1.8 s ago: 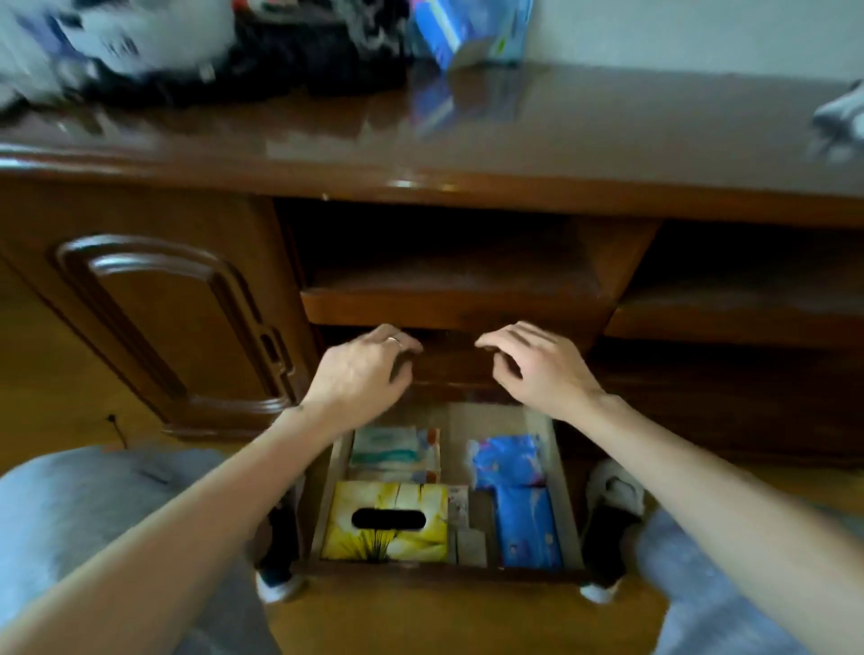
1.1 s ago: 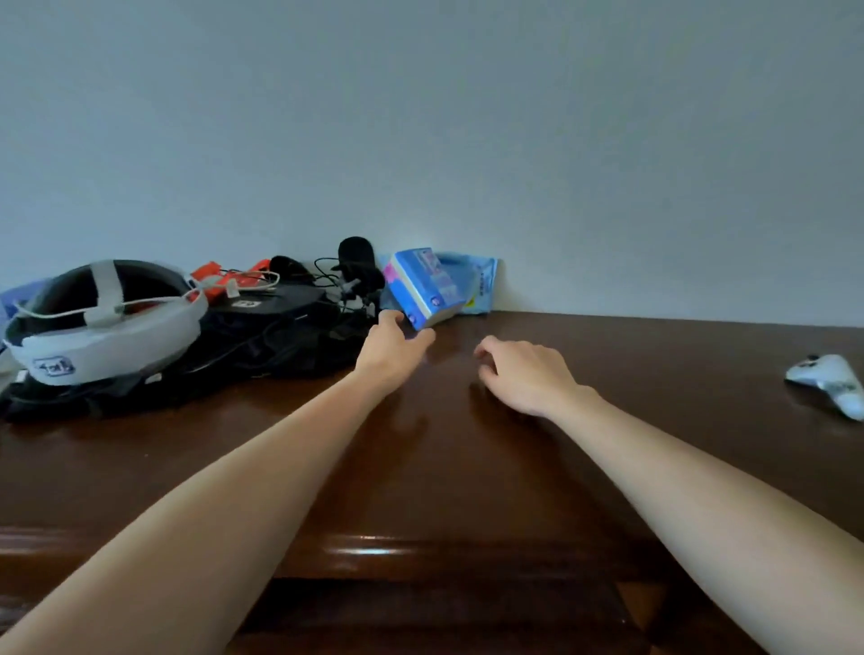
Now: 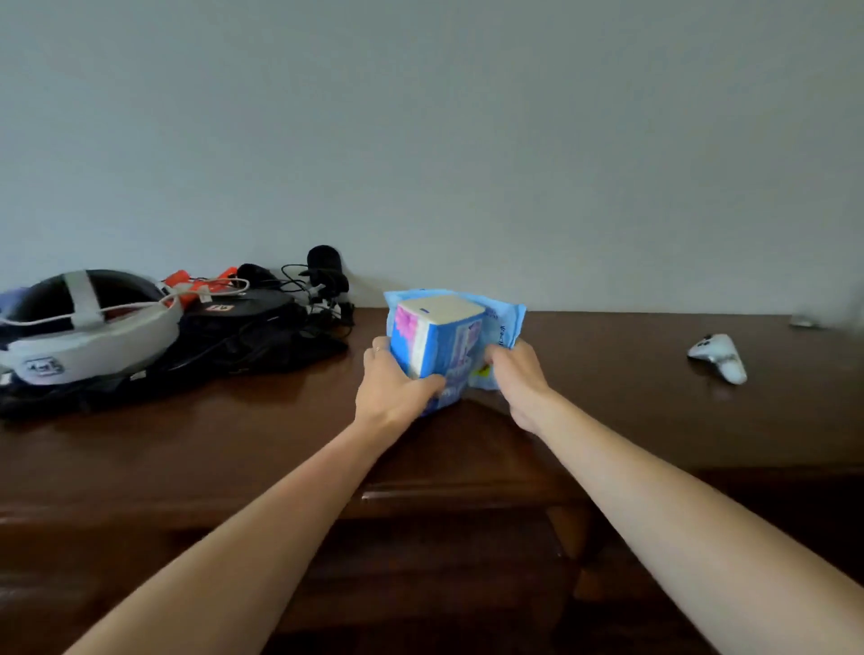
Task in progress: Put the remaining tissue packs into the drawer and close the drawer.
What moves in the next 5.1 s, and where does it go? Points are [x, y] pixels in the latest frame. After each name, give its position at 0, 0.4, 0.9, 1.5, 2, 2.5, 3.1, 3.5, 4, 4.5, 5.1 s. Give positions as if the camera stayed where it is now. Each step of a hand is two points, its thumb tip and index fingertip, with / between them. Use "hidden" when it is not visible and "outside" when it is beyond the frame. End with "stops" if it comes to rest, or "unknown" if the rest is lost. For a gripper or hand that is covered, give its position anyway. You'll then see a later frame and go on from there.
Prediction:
blue tissue pack with pink flower: [436, 348] outside outside outside outside outside outside outside outside outside outside
light blue wet wipes pack: [489, 331] outside outside outside outside outside outside outside outside outside outside
left hand: [442, 384]/[403, 353] outside outside outside outside outside outside outside outside outside outside
right hand: [486, 359]/[478, 351] outside outside outside outside outside outside outside outside outside outside

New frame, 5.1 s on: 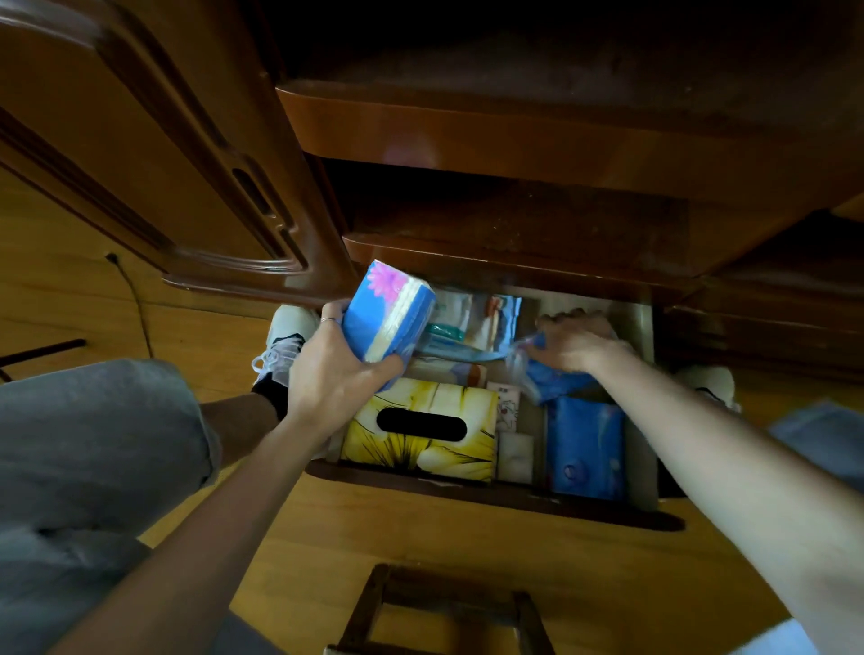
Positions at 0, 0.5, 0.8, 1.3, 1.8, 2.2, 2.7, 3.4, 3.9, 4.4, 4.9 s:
blue tissue pack with pink flower: [387, 315] [426, 321] [525, 350] [587, 343] [584, 356] [560, 331] [585, 356] [604, 355] stops
crumpled blue tissue pack: [556, 365] [596, 371] [732, 377] [766, 377] [711, 369] [743, 380] [741, 383] [547, 369] [544, 341] [559, 302] [574, 305]
left hand: [403, 357]/[358, 304] [437, 364]/[390, 306] [532, 345]/[495, 357] [561, 346]/[559, 352] [602, 354]/[576, 354] [596, 345]/[528, 309] [557, 337]/[551, 336] [534, 327]/[508, 317] [520, 336]/[498, 334] [531, 303]/[529, 306] [511, 303]/[485, 299]
right hand: [519, 343]/[542, 326] [590, 332]/[591, 321] [723, 330]/[721, 343] [753, 357]/[738, 368] [724, 347]/[712, 357] [746, 359]/[727, 372] [731, 355]/[716, 368] [560, 315]/[566, 323] [545, 340]/[544, 342] [611, 334]/[611, 329] [590, 341]/[589, 328]

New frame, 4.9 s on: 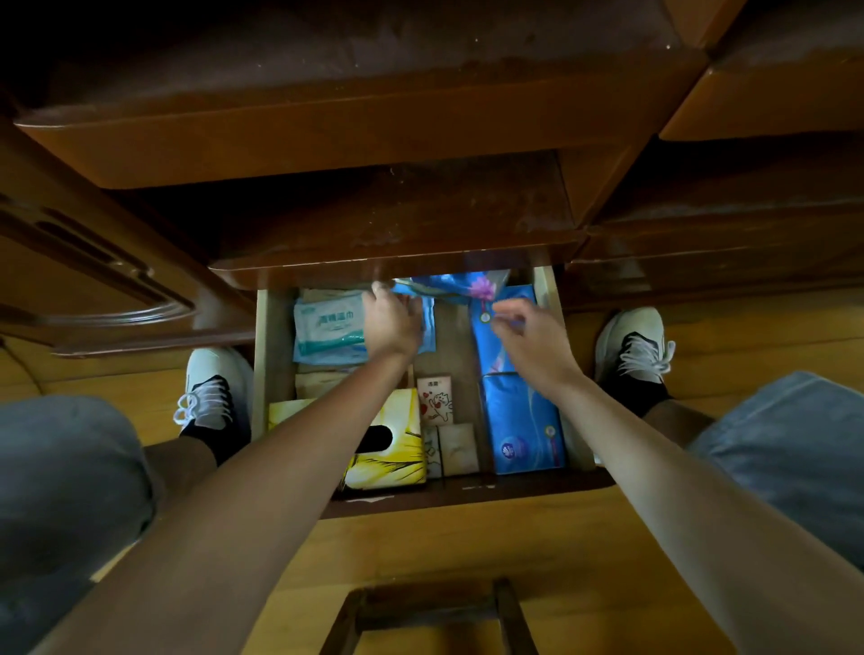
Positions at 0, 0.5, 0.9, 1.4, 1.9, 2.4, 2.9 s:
wooden drawer: [419, 389] [419, 389] [419, 389] [419, 389] [419, 389] [419, 389] [415, 366]
left hand: [417, 295]/[393, 297] [433, 306]/[417, 284] [399, 285]/[397, 289] [413, 281]/[409, 284] [443, 290]/[434, 280] [379, 531]/[368, 455] [311, 477]/[336, 446]
right hand: [493, 316]/[494, 303] [468, 314]/[489, 272] [462, 314]/[477, 271] [462, 320]/[470, 293] [469, 329]/[488, 288] [450, 534]/[462, 480] [469, 467]/[460, 449]

